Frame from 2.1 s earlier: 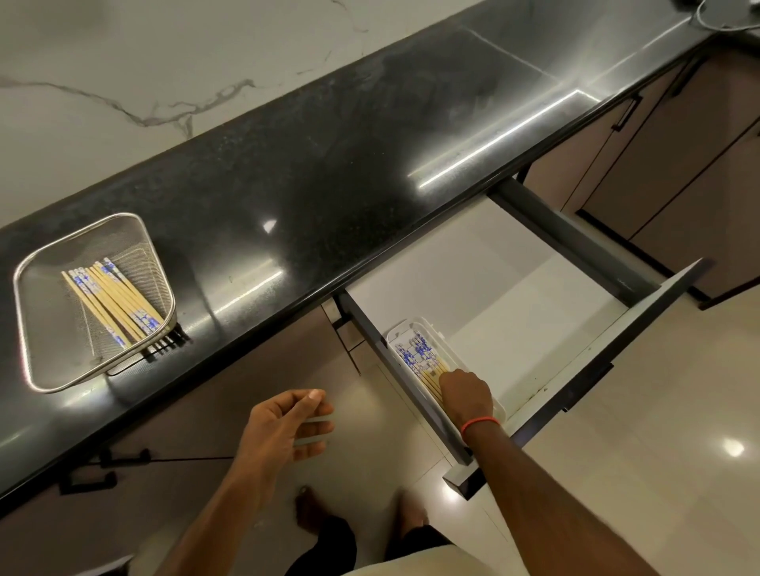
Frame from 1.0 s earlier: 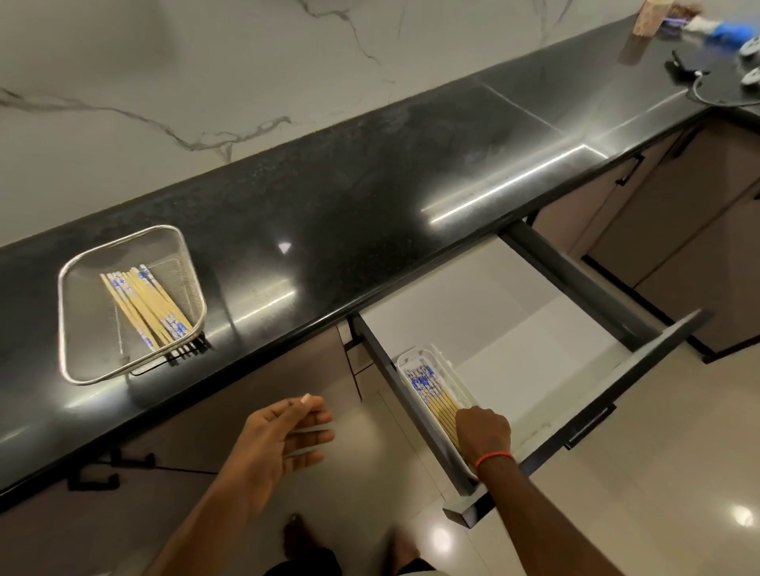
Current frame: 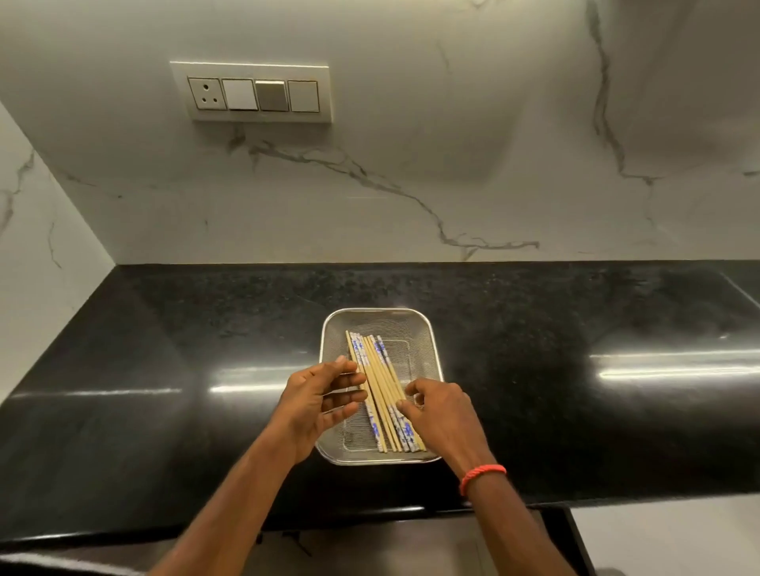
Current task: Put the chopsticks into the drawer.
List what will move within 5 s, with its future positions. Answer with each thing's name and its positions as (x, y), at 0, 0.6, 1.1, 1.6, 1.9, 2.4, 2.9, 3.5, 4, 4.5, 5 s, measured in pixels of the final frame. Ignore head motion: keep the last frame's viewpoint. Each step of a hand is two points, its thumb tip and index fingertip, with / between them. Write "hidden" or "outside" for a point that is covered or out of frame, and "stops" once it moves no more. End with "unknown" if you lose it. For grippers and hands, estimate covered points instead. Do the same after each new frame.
wooden chopsticks with blue patterned tops: hidden (383, 379) (383, 363) (339, 392) (333, 382) (330, 366) (353, 370) (367, 389) (431, 431) (550, 548) outside
left hand: (343, 359)/(358, 370) (330, 354)/(342, 366) (341, 355)/(351, 364) (364, 365)/(371, 382) (341, 356)/(350, 366) (331, 353)/(333, 348) (338, 358)/(341, 353) (368, 380)/(372, 369) (429, 426)/(437, 414) (555, 555)/(564, 536) outside
right hand: (395, 400)/(404, 388) (390, 403)/(392, 408) (385, 390)/(387, 379) (373, 363)/(370, 362) (377, 376)/(381, 357) (370, 404)/(375, 403) (377, 383)/(380, 374) (369, 410)/(365, 405) (429, 447)/(424, 445) (544, 574)/(541, 567) outside

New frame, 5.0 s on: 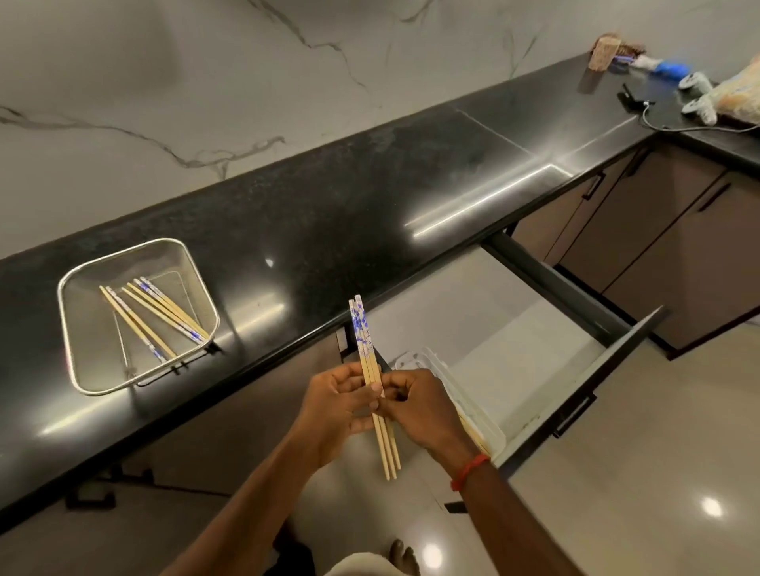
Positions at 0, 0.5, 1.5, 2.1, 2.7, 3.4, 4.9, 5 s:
wooden chopsticks with blue patterned tops: (374, 387) (447, 370) (445, 406) (445, 408) (447, 409) hidden hidden hidden
wooden chopsticks with blue patterned tops: (172, 308) (172, 308) (172, 308) (172, 308) (172, 308) (172, 308) (155, 303) (126, 299)
left hand: (378, 390)/(379, 375) (412, 394)/(414, 396) (369, 430)/(376, 436) (361, 441)/(370, 447) (351, 446)/(361, 453) (267, 385)/(279, 388) (68, 299)/(86, 301) (77, 301)/(91, 301)
right hand: (367, 401)/(363, 386) (448, 383)/(444, 381) (452, 407)/(452, 404) (447, 415)/(448, 405) (456, 422)/(453, 416) (339, 374)/(341, 363) (152, 315)/(146, 288) (124, 313)/(120, 278)

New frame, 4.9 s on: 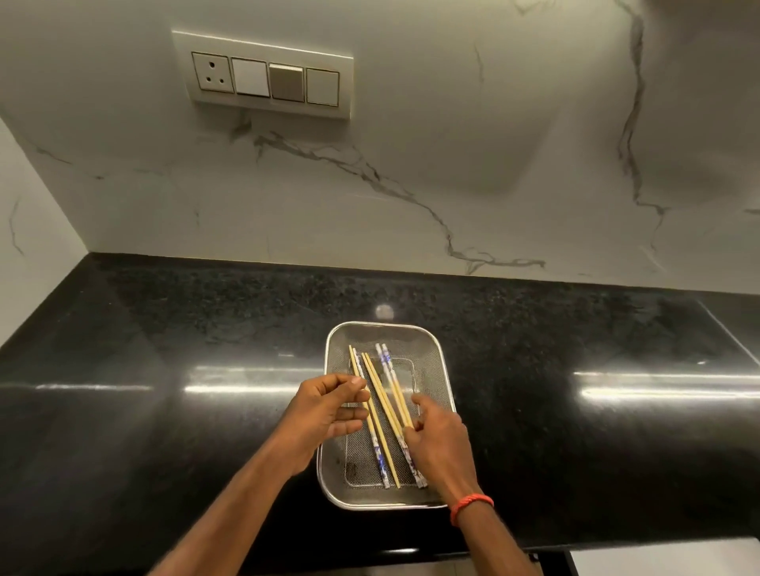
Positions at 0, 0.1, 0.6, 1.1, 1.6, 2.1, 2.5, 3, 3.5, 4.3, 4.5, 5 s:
wooden chopsticks with blue patterned tops: (401, 404) (390, 395) (359, 397) (342, 390) (367, 408) (391, 428) (441, 460) (504, 522) outside outside outside outside
left hand: (360, 382)/(366, 385) (363, 386)/(367, 385) (361, 391)/(365, 386) (346, 378)/(353, 374) (373, 392)/(383, 393) (397, 416)/(409, 416) (452, 454)/(464, 453) (518, 527)/(527, 531) outside outside outside outside
right hand: (401, 423)/(406, 389) (390, 418)/(402, 377) (385, 405)/(392, 398) (391, 420)/(390, 399) (393, 379)/(385, 360) (396, 398)/(405, 380) (446, 429)/(448, 417) (520, 490)/(517, 476) outside outside outside outside

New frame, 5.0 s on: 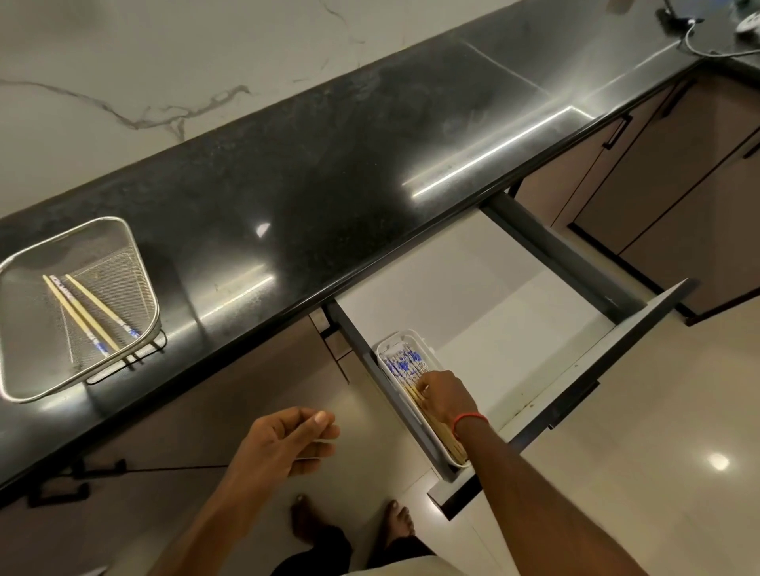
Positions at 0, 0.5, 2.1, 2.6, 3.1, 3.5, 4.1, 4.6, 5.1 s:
wooden chopsticks with blue patterned tops: (90, 314) (90, 314) (90, 314) (90, 314) (90, 314) (85, 316) (8, 331) (12, 294) outside
left hand: (322, 419)/(336, 423) (323, 425)/(336, 432) (262, 419)/(267, 434) (101, 356)/(120, 359) outside outside outside/(0, 318) outside outside/(1, 313)

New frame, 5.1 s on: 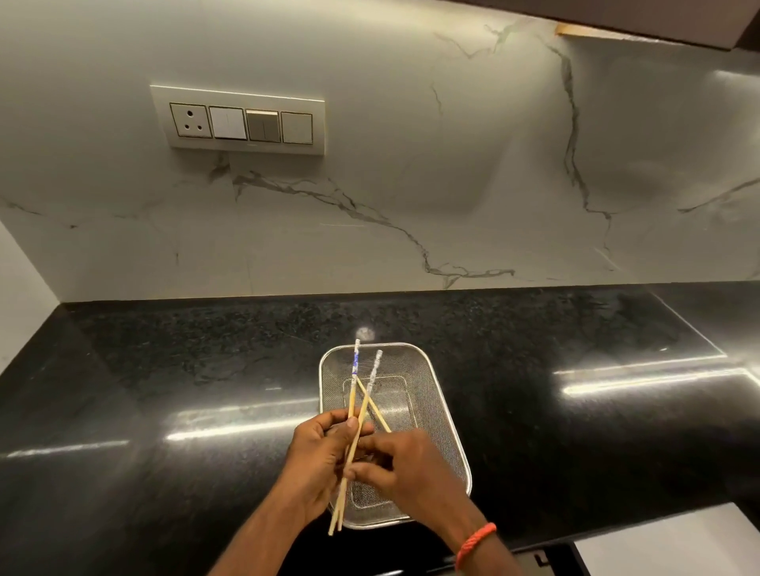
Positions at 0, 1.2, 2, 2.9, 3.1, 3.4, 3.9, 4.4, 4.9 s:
wooden chopsticks with blue patterned tops: (354, 439) (362, 461) (418, 475) outside outside outside outside outside outside
left hand: (357, 424)/(362, 422) (363, 447)/(367, 441) (423, 468)/(428, 466) outside outside outside outside outside outside
right hand: (343, 474)/(345, 458) (373, 421)/(380, 406) (420, 428)/(438, 407) outside outside outside outside outside outside

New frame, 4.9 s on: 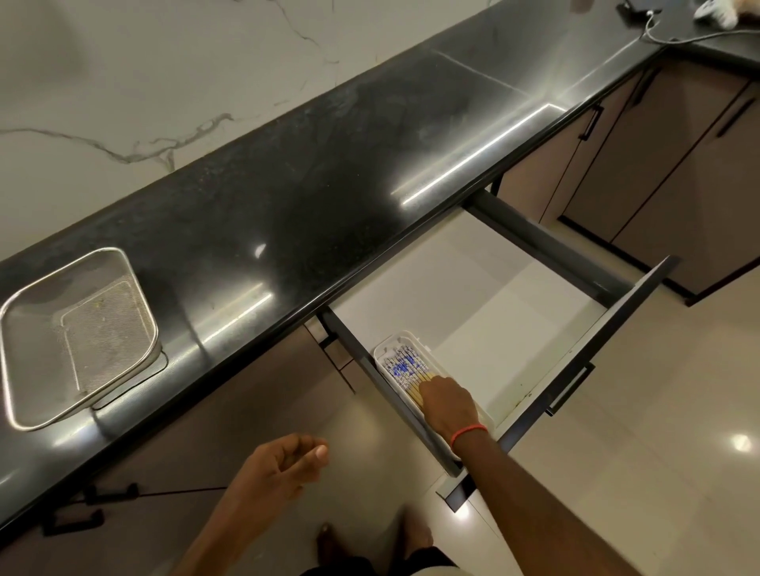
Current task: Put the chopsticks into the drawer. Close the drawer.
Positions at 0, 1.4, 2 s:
kitchen drawer with white interior: (489, 327) (450, 302) (408, 269)
left hand: (323, 451)/(329, 453) (398, 461)/(397, 459) (327, 422)/(337, 426)
right hand: (429, 395)/(426, 390) (449, 377)/(473, 352) (363, 341)/(361, 337)

